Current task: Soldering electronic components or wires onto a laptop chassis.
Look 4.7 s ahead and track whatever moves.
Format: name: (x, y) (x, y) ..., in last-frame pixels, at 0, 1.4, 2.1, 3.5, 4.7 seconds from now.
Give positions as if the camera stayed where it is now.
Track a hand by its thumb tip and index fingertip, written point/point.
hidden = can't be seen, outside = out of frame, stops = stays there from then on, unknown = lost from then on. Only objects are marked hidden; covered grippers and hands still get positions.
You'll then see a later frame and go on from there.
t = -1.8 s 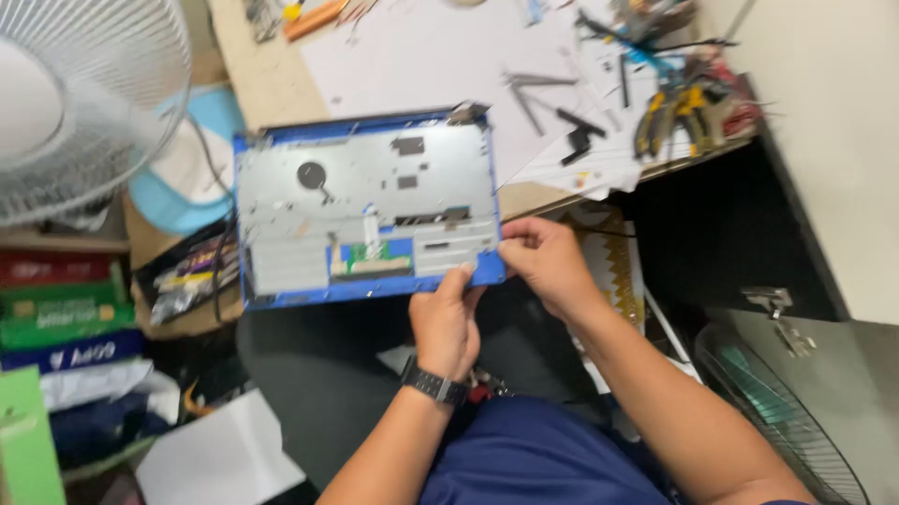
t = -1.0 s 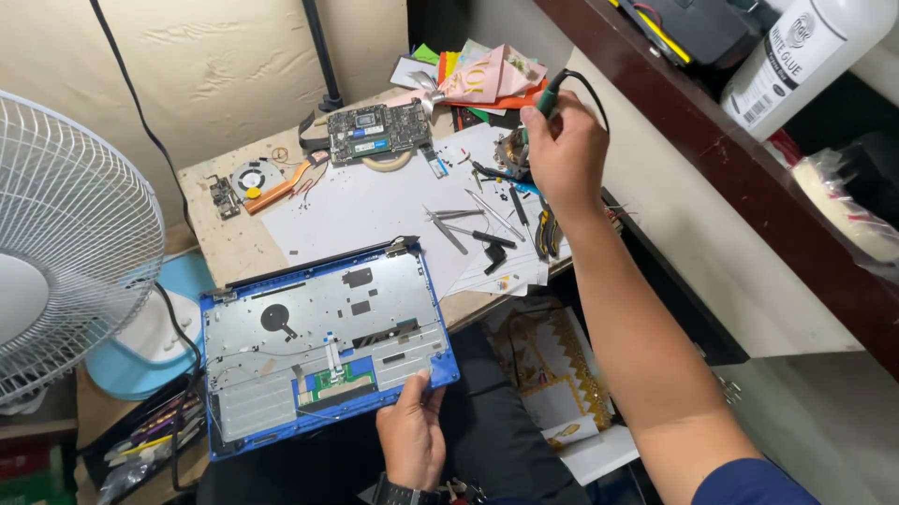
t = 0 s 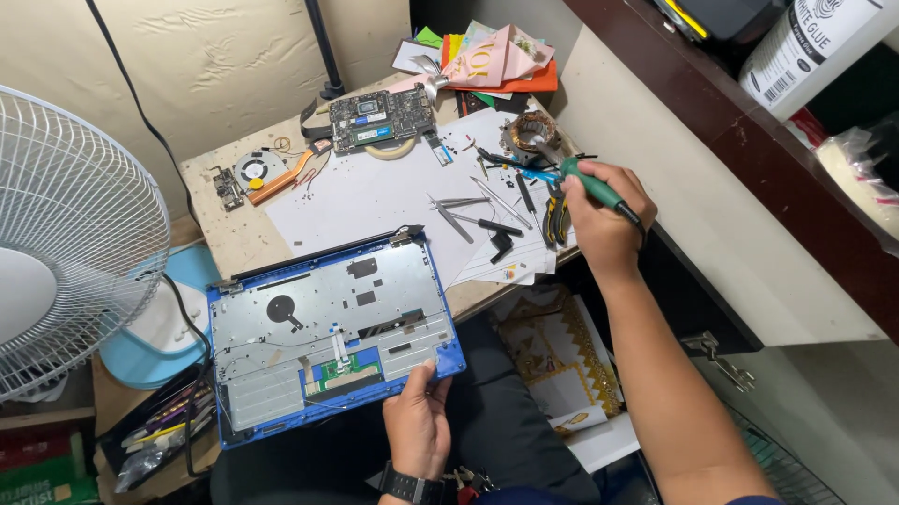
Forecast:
blue laptop chassis: (332, 337) (338, 340) (327, 306) stops
green-handled soldering iron: (577, 173) (569, 188) (555, 303) (518, 298) (514, 299)
left hand: (424, 365)/(421, 356) (430, 363)/(423, 351) (417, 350)/(419, 343) (423, 346)/(420, 337) (424, 347)/(419, 337)
right hand: (570, 178)/(580, 166) (560, 187)/(553, 178) (559, 297)/(562, 290) (520, 288)/(527, 288) (517, 290)/(523, 290)

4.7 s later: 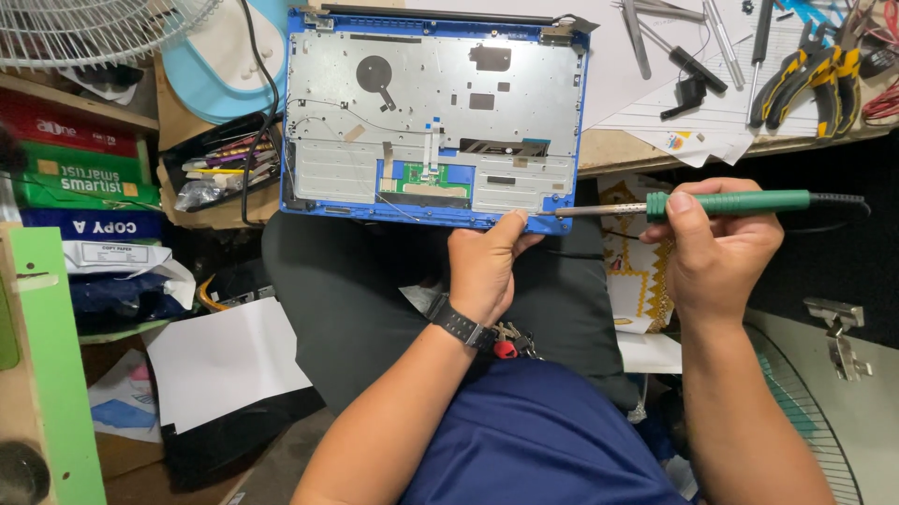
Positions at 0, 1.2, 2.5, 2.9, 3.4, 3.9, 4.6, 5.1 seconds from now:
green-handled soldering iron: (670, 205) (670, 206) (669, 205) (669, 204) (667, 199) (717, 197) (717, 192) (714, 190)
right hand: (683, 195)/(688, 199) (680, 195)/(686, 199) (681, 197)/(688, 198) (681, 192)/(687, 195) (678, 183)/(689, 188) (734, 182)/(740, 189) (733, 179)/(740, 178) (732, 176)/(736, 178)

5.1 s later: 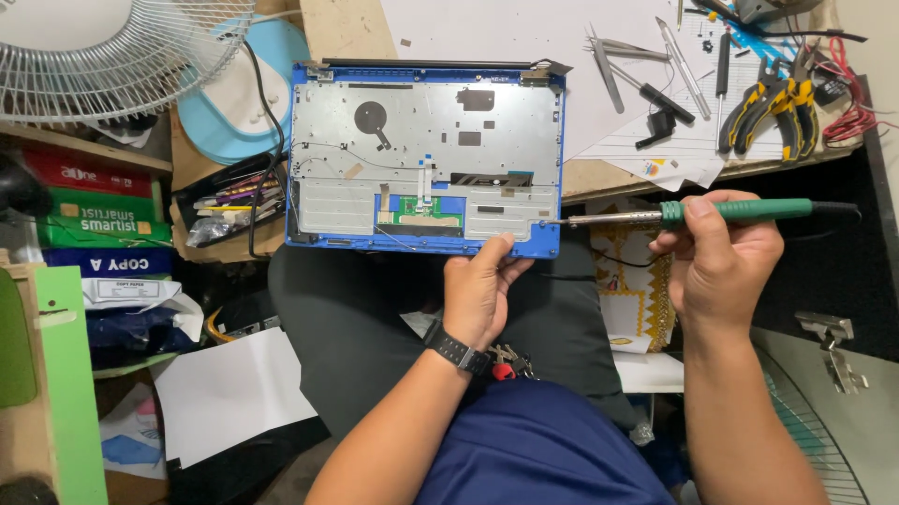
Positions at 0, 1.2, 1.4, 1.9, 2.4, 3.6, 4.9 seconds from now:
green-handled soldering iron: (684, 212) (626, 181) (620, 181) (598, 185) (587, 180) stops
left hand: (505, 238)/(508, 229) (465, 209)/(450, 199) stops
right hand: (699, 199)/(703, 200) (641, 171)/(645, 173) (634, 173)/(640, 173) (607, 178)/(614, 170) (594, 170)/(601, 167) stops

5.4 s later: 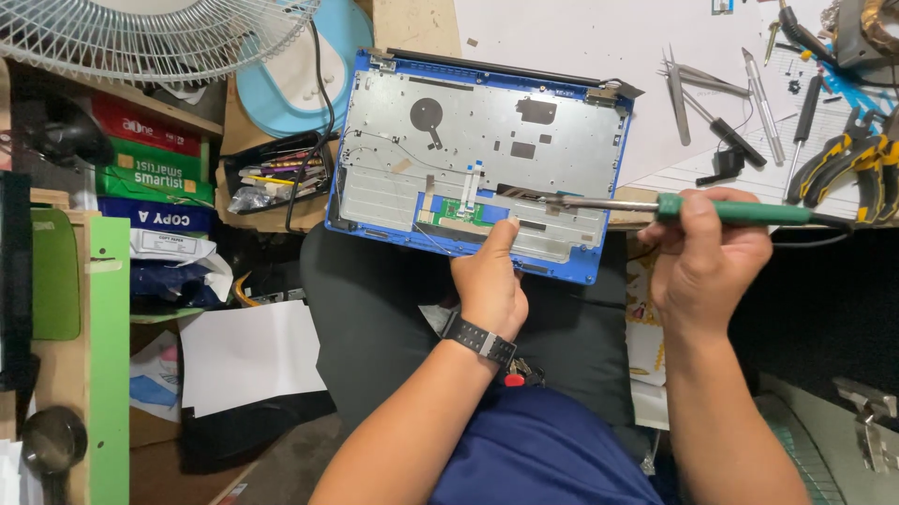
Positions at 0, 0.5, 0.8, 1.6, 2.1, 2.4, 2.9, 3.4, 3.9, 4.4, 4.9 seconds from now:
blue laptop chassis: (478, 166) (477, 168) (476, 167) (475, 171) (482, 179) (487, 189) (473, 196) (483, 213) (482, 211) (487, 209) (472, 220)
green-handled soldering iron: (680, 208) (660, 221) (551, 206) (622, 210) (597, 246) (594, 242) (654, 187) (562, 239) (545, 268) (547, 264) outside
left hand: (513, 221)/(495, 208) (511, 222)/(496, 210) (510, 221)/(492, 207) (514, 227)/(492, 209) (517, 237)/(507, 228) (514, 251)/(509, 240) (430, 238)/(433, 225) (448, 248)/(436, 233) (443, 248)/(425, 232) (450, 245)/(434, 229) (453, 241)/(445, 227)
right hand: (691, 198)/(696, 198) (634, 257)/(647, 241) (547, 247)/(538, 236) (574, 239)/(589, 243) (558, 271)/(574, 271) (559, 270)/(571, 266) (629, 218)/(629, 214) (537, 273)/(546, 266) (531, 307)/(534, 290) (533, 301)/(536, 279) outside

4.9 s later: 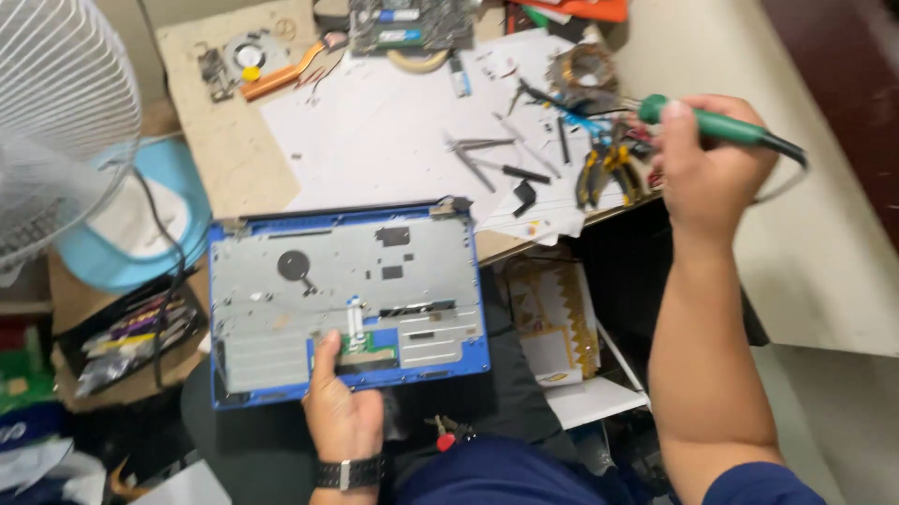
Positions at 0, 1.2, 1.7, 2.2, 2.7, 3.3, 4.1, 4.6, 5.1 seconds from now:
blue laptop chassis: (347, 306) (369, 283) (363, 276) stops
right hand: (673, 107)/(683, 107) (531, 170)/(531, 173) (357, 327)/(340, 322) (359, 331)/(337, 323) (342, 311)/(341, 304) (347, 303)/(354, 296) (340, 301)/(336, 301) (365, 330)/(323, 327) (374, 325)/(341, 329)

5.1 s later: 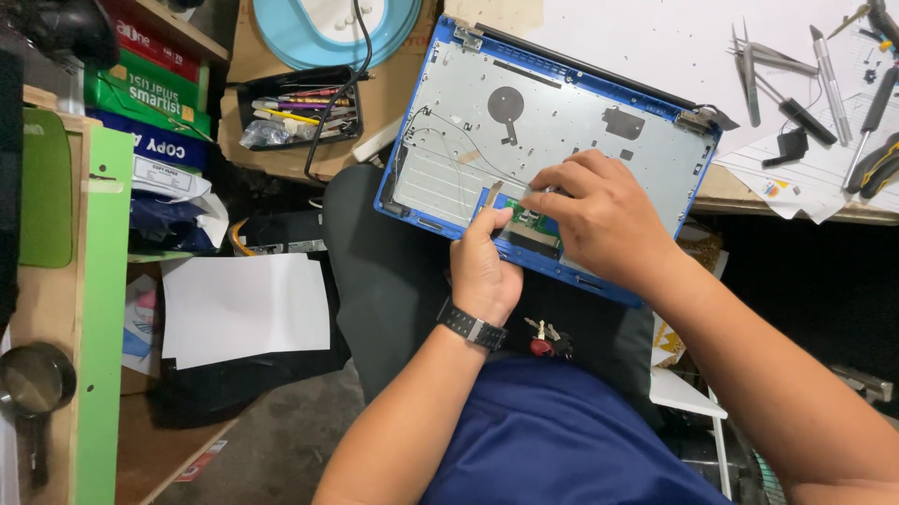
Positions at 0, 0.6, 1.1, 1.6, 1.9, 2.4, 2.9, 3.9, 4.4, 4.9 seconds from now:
left hand: (504, 210)/(502, 195) (511, 202)/(487, 181) (509, 206)/(496, 194) (500, 198)/(496, 191) (510, 198)/(493, 181) (509, 200)/(491, 183) (508, 200)/(487, 179) (487, 189)/(480, 181) stops
right hand: (559, 215)/(527, 203) (588, 185)/(563, 164) outside (525, 178)/(530, 172) (514, 185)/(495, 172) (539, 198)/(498, 194) (502, 183)/(502, 174) (504, 173)/(507, 167) (501, 177)/(504, 170) (503, 169)/(508, 167)

